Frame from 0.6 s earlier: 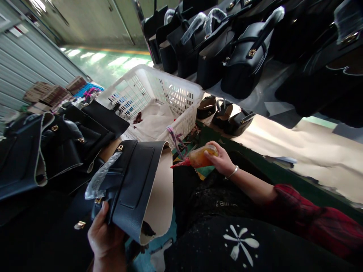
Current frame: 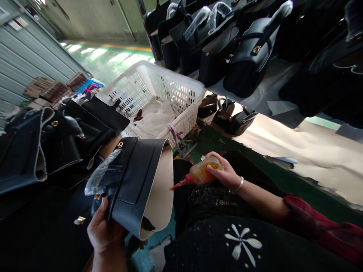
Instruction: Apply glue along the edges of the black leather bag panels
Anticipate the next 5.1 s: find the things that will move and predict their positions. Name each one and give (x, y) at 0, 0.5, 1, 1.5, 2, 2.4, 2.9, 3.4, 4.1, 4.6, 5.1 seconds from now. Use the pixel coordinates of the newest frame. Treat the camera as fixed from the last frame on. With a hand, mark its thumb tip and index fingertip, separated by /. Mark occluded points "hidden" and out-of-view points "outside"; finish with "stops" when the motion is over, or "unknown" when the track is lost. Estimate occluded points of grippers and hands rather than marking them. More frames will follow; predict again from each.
black leather bag body: (135, 186) (135, 185) (137, 183) (139, 180) (139, 179) (139, 179) (140, 179) (141, 175) (126, 181) (128, 177) (131, 177)
glue bottle with red nozzle: (203, 172) (200, 149) (203, 174) (212, 171) (207, 193) (209, 191) (207, 185) (208, 193) (187, 171) (189, 161) (190, 153)
left hand: (105, 199)/(107, 190) (106, 198)/(109, 191) (105, 196)/(109, 186) (106, 195)/(113, 185) (108, 194)/(113, 188) (108, 196)/(113, 188) (109, 198)/(114, 190) (122, 208)/(127, 194) (121, 212)/(108, 210) (124, 214)/(115, 207) (123, 216)/(114, 210)
right hand: (205, 166)/(206, 161) (202, 144)/(205, 144) (206, 168)/(207, 164) (214, 167)/(217, 161) (210, 185)/(209, 179) (211, 186)/(212, 178) (209, 178)/(210, 173) (209, 181)/(199, 184) (192, 162)/(182, 165) unknown

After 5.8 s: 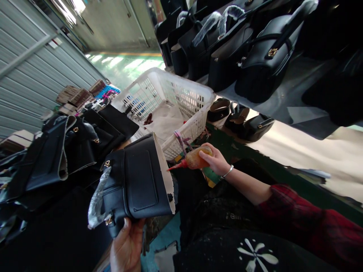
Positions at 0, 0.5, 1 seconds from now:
glue bottle with red nozzle: (196, 159) (202, 174) (200, 165)
left hand: (129, 219)/(122, 209) (129, 218)/(124, 206) (128, 215)/(122, 202)
right hand: (199, 151)/(201, 151) (203, 166)/(203, 164) (202, 158)/(203, 158)

